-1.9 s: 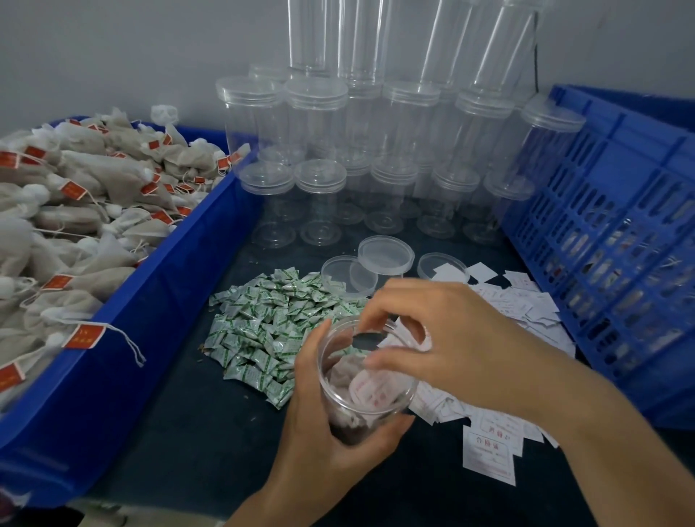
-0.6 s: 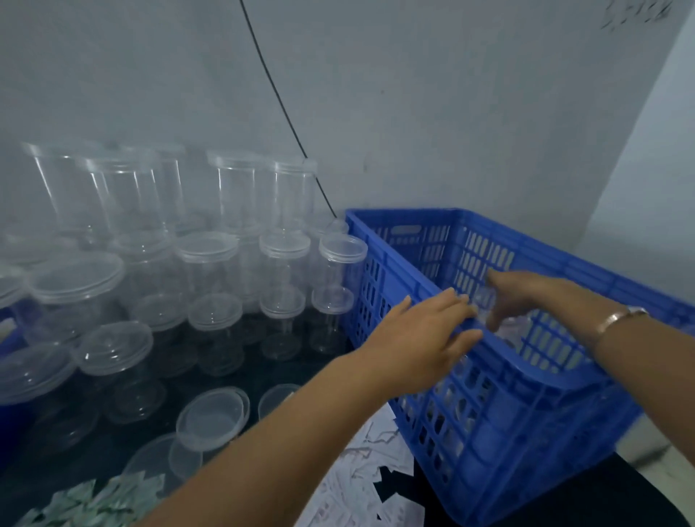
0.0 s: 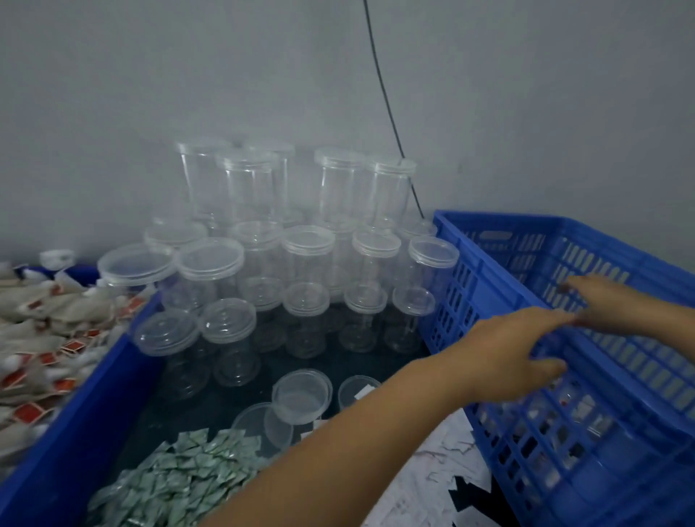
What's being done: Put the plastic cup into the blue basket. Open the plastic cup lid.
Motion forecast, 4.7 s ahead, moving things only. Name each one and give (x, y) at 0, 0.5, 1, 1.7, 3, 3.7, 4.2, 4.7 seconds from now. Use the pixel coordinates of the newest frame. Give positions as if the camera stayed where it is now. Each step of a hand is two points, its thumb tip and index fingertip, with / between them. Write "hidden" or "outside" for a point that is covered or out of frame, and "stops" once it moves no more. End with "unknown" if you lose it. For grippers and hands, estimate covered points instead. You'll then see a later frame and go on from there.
clear plastic cup: (216, 291) (214, 290) (228, 301) (263, 471) (267, 462) (210, 481) outside outside
clear plastic lid: (208, 256) (208, 257) (222, 269) (278, 465) (280, 456) (369, 400) (365, 406) (365, 406)
left hand: (544, 347)/(552, 302) (209, 300)/(182, 271) (253, 332)/(201, 284) (286, 513)/(272, 420) (270, 505)/(257, 407) outside/(205, 434) outside/(264, 467) outside/(13, 391)
right hand: (552, 317)/(552, 290) (250, 269)/(246, 232) (197, 309)/(225, 249) outside/(239, 434) (322, 484)/(249, 447) (349, 411)/(375, 395) outside outside/(275, 506)

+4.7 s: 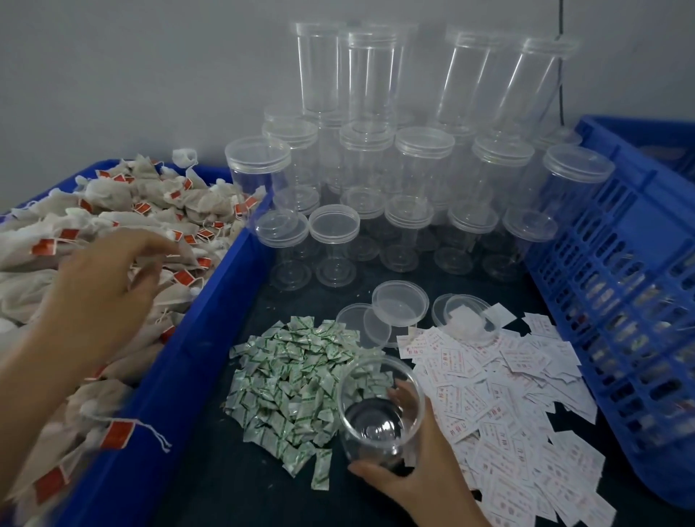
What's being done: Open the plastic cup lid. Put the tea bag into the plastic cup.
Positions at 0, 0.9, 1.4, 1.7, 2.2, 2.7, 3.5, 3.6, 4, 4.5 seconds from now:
clear plastic cup: (379, 416) (375, 401) stops
tea bag with red tag: hidden (295, 264) (367, 403) (367, 403) (367, 403) hidden hidden hidden hidden hidden
tea bag with red tag: hidden hidden hidden hidden (179, 244) (373, 400) (373, 400) (373, 400) hidden hidden
tea bag with red tag: hidden hidden hidden hidden hidden hidden (211, 242) (266, 260) (370, 403) (370, 403)
left hand: (160, 266)/(181, 251) (298, 277)/(311, 281) (246, 253)/(253, 245) (172, 290)/(166, 258) (188, 250)/(176, 228) (353, 320)/(364, 292) (223, 250)/(227, 236) (276, 264)/(280, 247) (339, 336)/(363, 319) (197, 285)/(208, 287)
right hand: (340, 491)/(382, 383) (341, 459)/(389, 370) (344, 459)/(392, 371) (343, 458)/(392, 371) (341, 461)/(388, 372) (341, 462)/(387, 373) (341, 458)/(385, 372) (340, 459)/(385, 371) (342, 451)/(385, 370) (341, 457)/(387, 371)

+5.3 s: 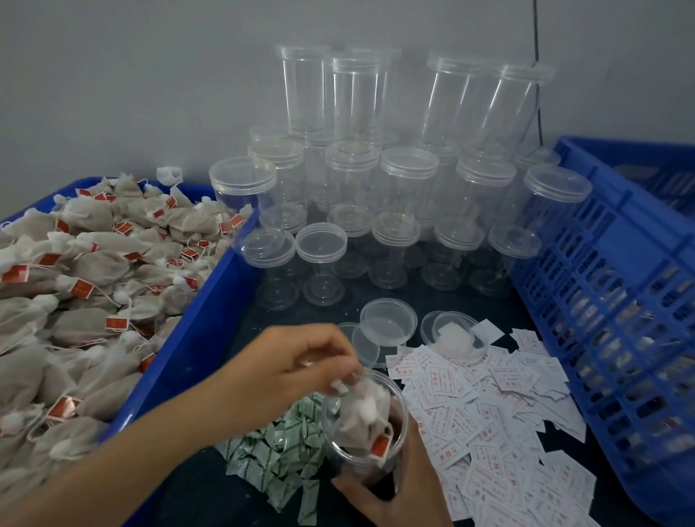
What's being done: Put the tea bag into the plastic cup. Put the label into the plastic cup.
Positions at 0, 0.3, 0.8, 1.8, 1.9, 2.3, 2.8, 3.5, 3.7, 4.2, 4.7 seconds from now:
clear plastic cup: (365, 428) (363, 426) (363, 427) (348, 437) (348, 436) (352, 422) (352, 424) (350, 424) (351, 423) (352, 423) (347, 431)
tea bag with red tag: (363, 414) (361, 437) (361, 437) hidden hidden hidden hidden hidden hidden hidden hidden
tea bag with red tag: hidden hidden (170, 274) (337, 427) (337, 427) (337, 427) (337, 427) (337, 427) (337, 427) (337, 427) hidden
white paper label: hidden hidden hidden hidden hidden hidden hidden hidden (419, 407) (422, 371) (351, 426)
left hand: (346, 356)/(352, 357) (188, 290)/(199, 268) (171, 263)/(171, 274) (394, 495)/(346, 364) (388, 485)/(341, 367) (389, 453)/(348, 357) (389, 454)/(349, 363) (390, 459)/(349, 368) (391, 455)/(350, 367) (393, 456)/(352, 367) (394, 501)/(329, 359)
right hand: (331, 485)/(374, 396) (331, 485)/(378, 392) (329, 490)/(375, 394) (377, 423)/(361, 429) (387, 398)/(378, 404) (366, 388)/(373, 389) (367, 393)/(368, 389) (412, 398)/(412, 385) (401, 417)/(410, 398) (421, 358)/(423, 352) (337, 401)/(341, 392)

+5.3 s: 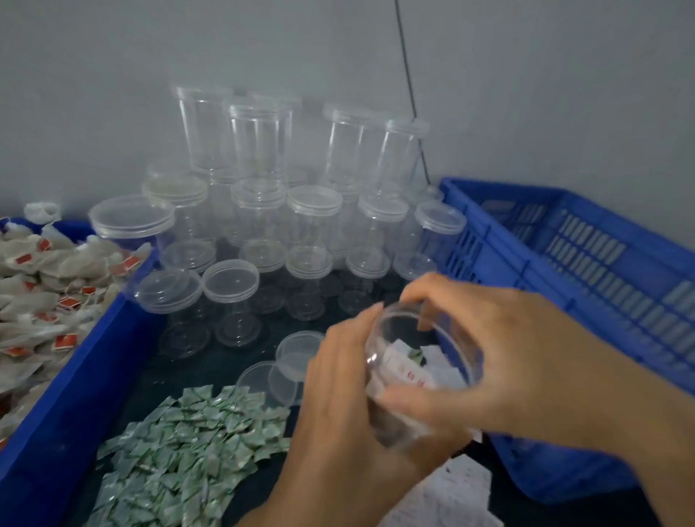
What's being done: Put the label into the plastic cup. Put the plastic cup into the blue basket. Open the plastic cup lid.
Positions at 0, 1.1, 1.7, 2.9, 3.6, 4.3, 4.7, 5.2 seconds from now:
clear plastic cup: (428, 243) (428, 243) (428, 243) (326, 433) (282, 461) (282, 465) (282, 462) (283, 468)
clear plastic lid: (441, 217) (441, 217) (441, 217) (325, 400) (272, 445) (276, 452) (275, 449) (278, 460)
left hand: (471, 439)/(408, 304) (513, 335)/(536, 273) (484, 326)/(491, 273) (365, 470)/(332, 364) (305, 514)/(289, 413) (312, 507)/(290, 418) (311, 499)/(288, 413) (317, 510)/(296, 424)
right hand: (376, 425)/(390, 328) (488, 236)/(499, 245) (499, 207)/(493, 214) (282, 461)/(283, 369) (246, 484)/(285, 416) (259, 488)/(274, 416) (251, 489)/(275, 414) (273, 503)/(269, 429)

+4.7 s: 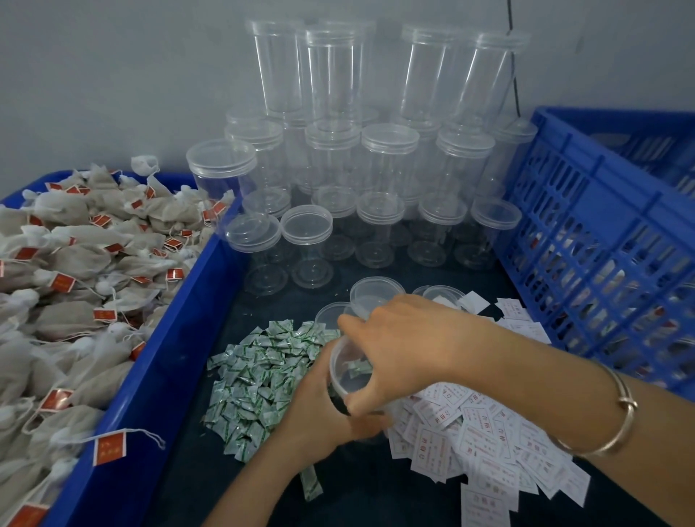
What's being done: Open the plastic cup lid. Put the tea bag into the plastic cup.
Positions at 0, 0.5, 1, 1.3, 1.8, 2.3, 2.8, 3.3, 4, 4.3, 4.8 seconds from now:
clear plastic cup: (359, 389) (361, 395) (362, 398) (361, 399) (360, 395) (385, 408) (381, 389) (386, 388) (355, 385) stops
clear plastic lid: (363, 368) (364, 380) (365, 385) (364, 387) (362, 380) (387, 392) (451, 298) stops
left hand: (391, 421)/(368, 344) (397, 431)/(376, 355) (401, 435)/(375, 360) (405, 456)/(379, 373) (403, 452)/(377, 374) (404, 458)/(386, 383) (405, 442)/(383, 353) (403, 466)/(364, 317) (172, 299)/(173, 273) (173, 286)/(169, 285) (246, 236)/(236, 226)
right hand: (340, 402)/(358, 341) (359, 417)/(352, 355) (381, 422)/(328, 367) (371, 427)/(321, 363) (347, 416)/(324, 348) (417, 408)/(344, 402) (443, 306)/(466, 290) (433, 379)/(416, 350) (324, 441)/(369, 351) stops

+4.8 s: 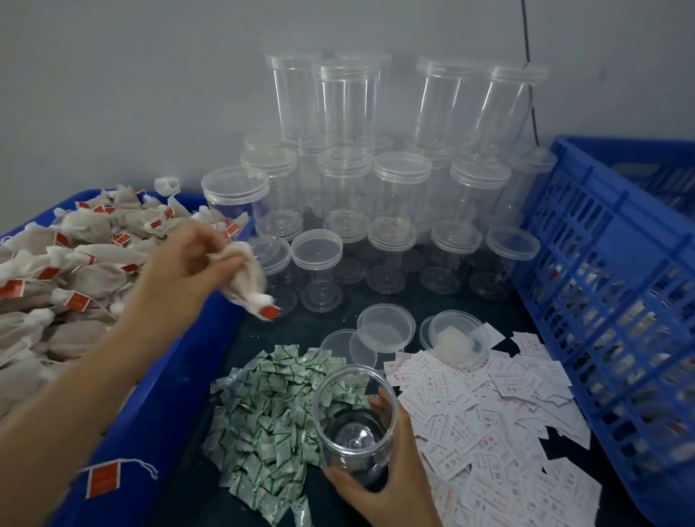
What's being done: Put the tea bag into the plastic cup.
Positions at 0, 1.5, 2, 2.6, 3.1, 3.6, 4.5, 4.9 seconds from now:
tea bag with red tag: (245, 278) (361, 426) hidden hidden hidden hidden hidden hidden
tea bag with red tag: hidden (259, 265) (349, 428) (349, 428) (349, 428) hidden hidden hidden
tea bag with red tag: hidden hidden hidden hidden (230, 264) (358, 432) (358, 432) hidden
tea bag with red tag: hidden hidden hidden hidden hidden hidden (255, 275) (354, 423)
left hand: (250, 267)/(242, 256) (256, 247)/(259, 244) (301, 291)/(299, 277) (183, 300)/(179, 302) (221, 257)/(227, 259) (302, 299)/(308, 278) (251, 256)/(251, 254) (329, 310)/(331, 293)

